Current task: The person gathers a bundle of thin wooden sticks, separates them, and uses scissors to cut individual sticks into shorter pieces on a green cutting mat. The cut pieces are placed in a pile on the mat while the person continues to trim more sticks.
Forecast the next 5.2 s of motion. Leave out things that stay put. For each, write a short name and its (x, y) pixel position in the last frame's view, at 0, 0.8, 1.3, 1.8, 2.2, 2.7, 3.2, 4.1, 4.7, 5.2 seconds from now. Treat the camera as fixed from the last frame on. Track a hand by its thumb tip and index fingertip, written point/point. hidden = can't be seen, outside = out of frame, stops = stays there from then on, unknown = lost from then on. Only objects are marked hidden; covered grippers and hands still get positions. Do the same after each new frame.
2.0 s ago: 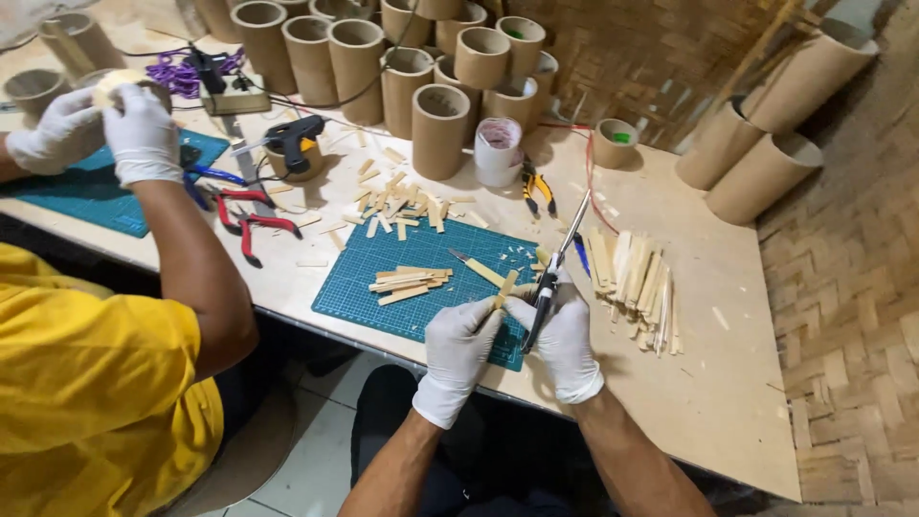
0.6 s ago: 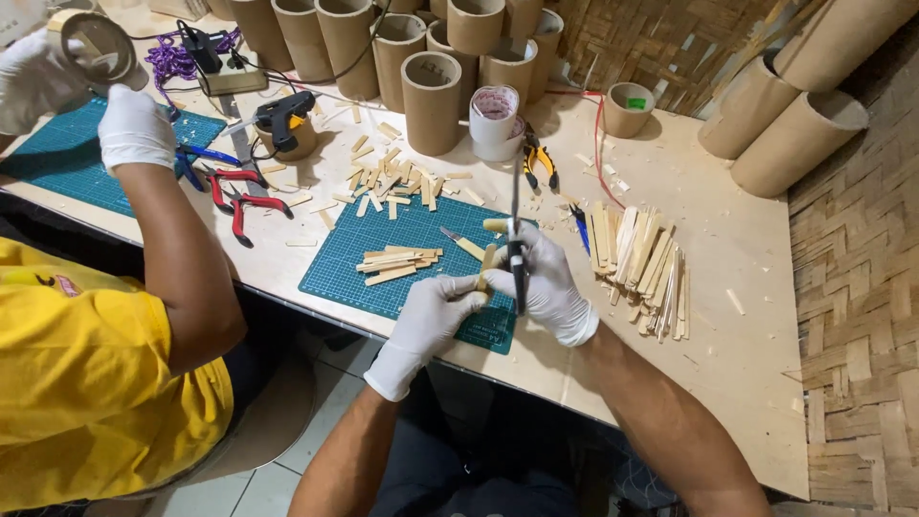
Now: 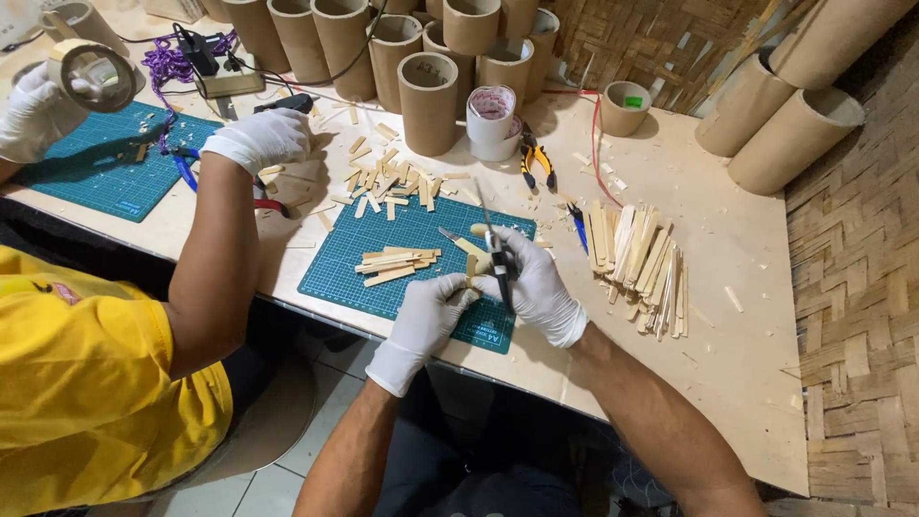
black and white scissors: (497, 256) (493, 269) (503, 253) (520, 314) (497, 317) (490, 314) (492, 310) (498, 313) (560, 261) (585, 235)
thin wooden stick: (471, 271) (479, 280) (480, 272) (435, 270) (463, 280) (467, 278) (464, 278) (443, 266) stops
left hand: (477, 292)/(480, 290) (477, 297)/(484, 292) (469, 290)/(482, 299) (420, 293)/(436, 286) (444, 307)/(454, 307) (451, 306)/(459, 313) (455, 306)/(457, 314) (458, 309)/(465, 310) (400, 251)/(411, 245) (443, 269)/(434, 273)
right hand: (469, 282)/(477, 232) (471, 293)/(478, 238) (467, 289)/(475, 238) (508, 344)/(500, 318) (481, 352)/(481, 328) (473, 347)/(476, 330) (483, 342)/(495, 337) (490, 341)/(508, 338) (542, 291)/(542, 262) (560, 266)/(570, 239)

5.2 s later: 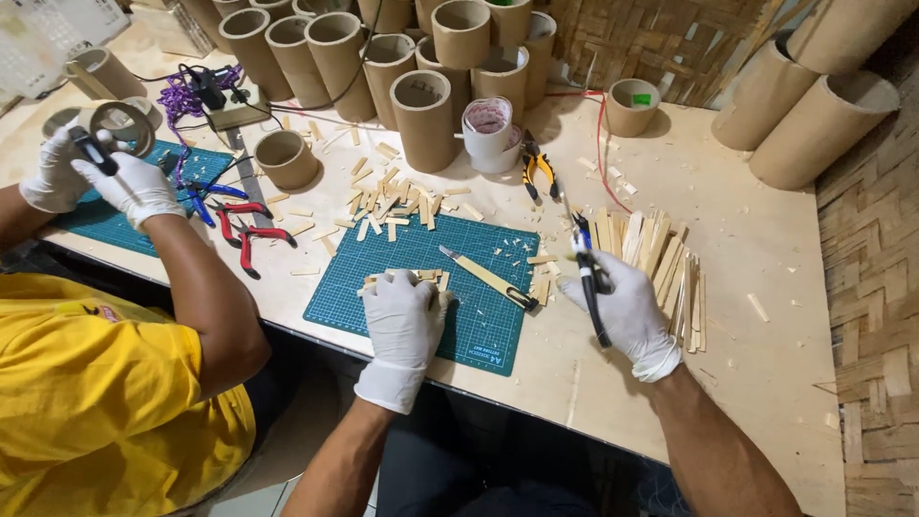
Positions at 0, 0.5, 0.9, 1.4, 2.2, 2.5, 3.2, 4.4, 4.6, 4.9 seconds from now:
black and white scissors: (583, 254) (685, 223) (684, 220) (676, 219) (666, 225) (668, 223) (692, 216) (679, 231) (693, 230) (709, 228)
pale yellow craft knife: (488, 279) (488, 279) (488, 279) (488, 279) (488, 279) (502, 283) (523, 218) (511, 215) stops
left hand: (442, 293)/(432, 298) (464, 309)/(461, 313) (516, 264)/(512, 273) (534, 248)/(526, 254) (468, 253)/(467, 249) (488, 279)/(490, 274) (513, 223)/(519, 214) (395, 292)/(390, 292) (393, 285)/(390, 289) (389, 272)/(389, 270)
right hand: (557, 288)/(568, 258) (645, 239)/(662, 222) (653, 236)/(671, 218) (642, 236)/(663, 216) (633, 239)/(654, 219) (634, 235)/(657, 217) (658, 245)/(689, 227) (652, 259)/(677, 237) (664, 260)/(690, 233) (673, 256)/(697, 223)

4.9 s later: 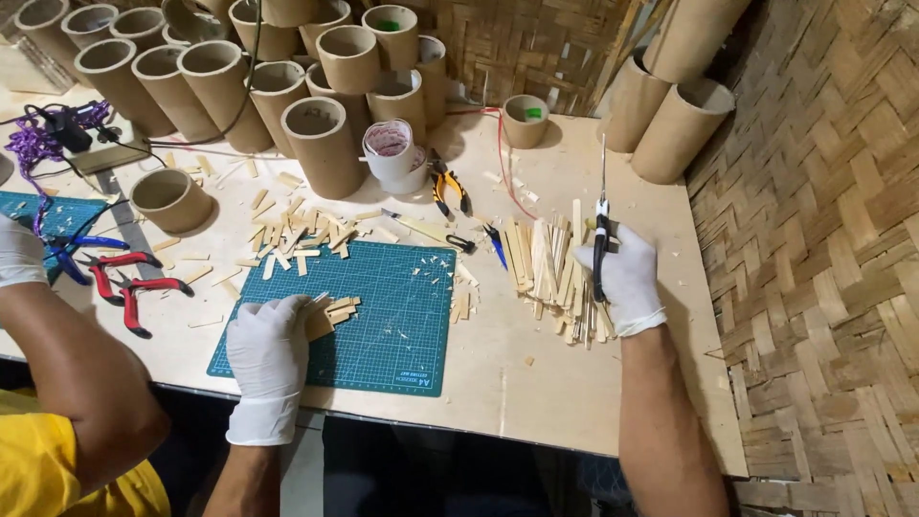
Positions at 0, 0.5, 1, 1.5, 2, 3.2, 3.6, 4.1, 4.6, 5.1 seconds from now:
black and white scissors: (602, 221) (568, 232) (568, 227) (480, 253) (442, 267) (456, 263) (456, 266) (451, 269) stops
thin wooden stick: hidden hidden hidden (442, 271) (403, 290) (419, 282) (426, 302) (424, 303) (422, 303) (414, 300)
short wooden stick: hidden (307, 299) (289, 308) (412, 296) (407, 316) hidden hidden hidden hidden hidden
left hand: (303, 304)/(303, 301) (290, 304)/(296, 296) (293, 302)/(299, 289) (415, 307)/(421, 289) (410, 310)/(409, 320) (427, 314)/(422, 295) (432, 320)/(428, 303) (437, 322)/(428, 308) (433, 319)/(424, 303) (429, 316)/(422, 306)
right hand: (576, 250)/(592, 218) (561, 249)/(571, 234) (555, 248)/(570, 228) (444, 288)/(456, 261) (412, 307)/(419, 254) (410, 314)/(429, 256) (409, 308)/(424, 271) (411, 311)/(424, 258) (408, 312)/(424, 260) (403, 310)/(419, 274)

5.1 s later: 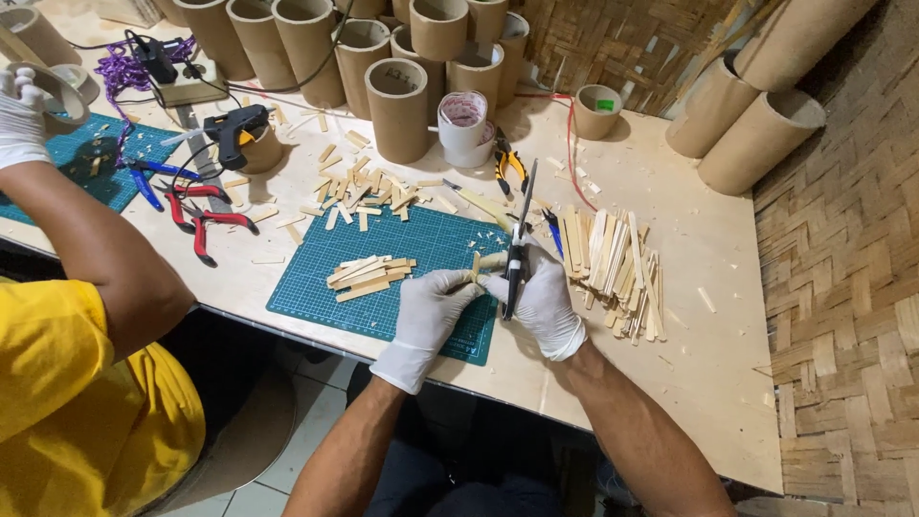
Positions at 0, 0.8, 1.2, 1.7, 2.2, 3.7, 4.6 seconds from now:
black and white scissors: (517, 244) (521, 244) (523, 246) (538, 230) (562, 296) (510, 292) (503, 292)
thin wooden stick: (475, 269) (490, 264) (495, 271) (474, 257) (469, 254) (474, 252) (477, 256)
left hand: (484, 287)/(478, 277) (487, 291)/(483, 272) (501, 298)/(514, 293) (471, 279)/(480, 277) (464, 279)/(478, 270) (468, 282)/(468, 287) (468, 288)/(474, 286)
right hand: (468, 275)/(488, 243) (479, 277)/(500, 224) (490, 281)/(506, 228) (511, 274)/(518, 237) (556, 331)/(546, 301) (498, 320)/(492, 298) (491, 315)/(492, 302)

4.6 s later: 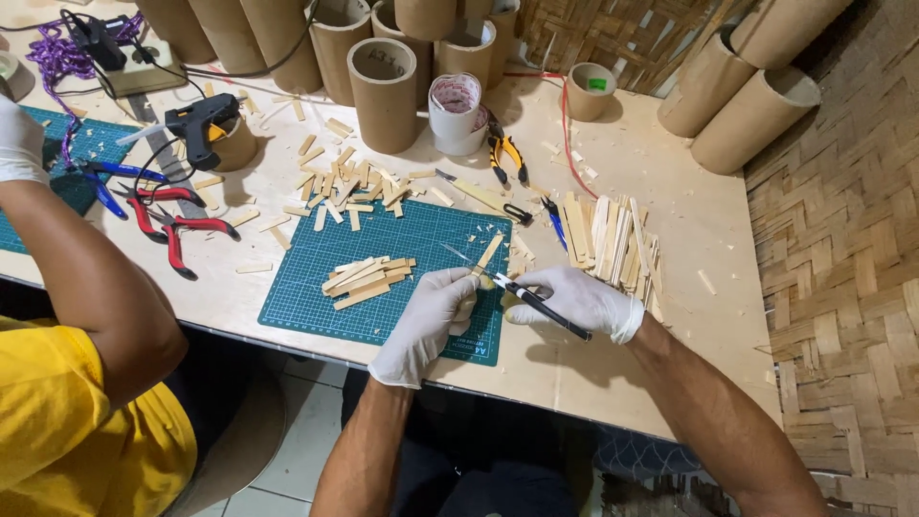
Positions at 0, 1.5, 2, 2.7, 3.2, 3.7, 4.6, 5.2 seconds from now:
black and white scissors: (517, 290) (575, 262) (621, 240) (730, 199) (705, 201) (658, 209) (658, 210) (666, 212)
thin wooden stick: (488, 254) (459, 265) hidden hidden hidden hidden hidden hidden
thin wooden stick: hidden hidden hidden hidden hidden hidden (618, 216) (611, 248)
left hand: (480, 288)/(487, 287) (453, 272)/(465, 264) (358, 276)/(366, 261) (356, 214)/(356, 198) (403, 200)/(398, 183) (553, 249)/(556, 239) (612, 234)/(607, 225) (590, 266)/(593, 258)
right hand: (506, 316)/(504, 301) (556, 296)/(554, 265) (593, 263)/(598, 232) (702, 208)/(681, 201) (673, 212)/(679, 206) (640, 234)/(656, 210) (627, 240)/(637, 211) (617, 239)/(643, 203)

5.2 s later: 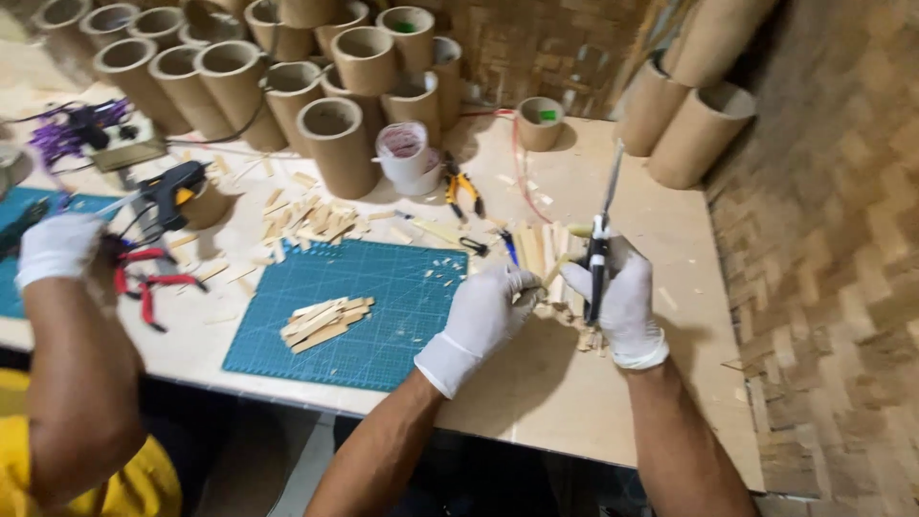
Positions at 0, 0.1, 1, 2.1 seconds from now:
black and white scissors: (599, 237) (586, 247) (541, 265) (451, 283)
thin wooden stick: (551, 276) (534, 295) (498, 311) (424, 316)
left hand: (533, 294)/(536, 286) (505, 301)/(508, 292) (306, 321)/(304, 322) (425, 341)/(433, 326)
right hand: (556, 266)/(578, 229) (543, 275)/(562, 235) (507, 290)/(521, 248) (422, 308)/(417, 271)

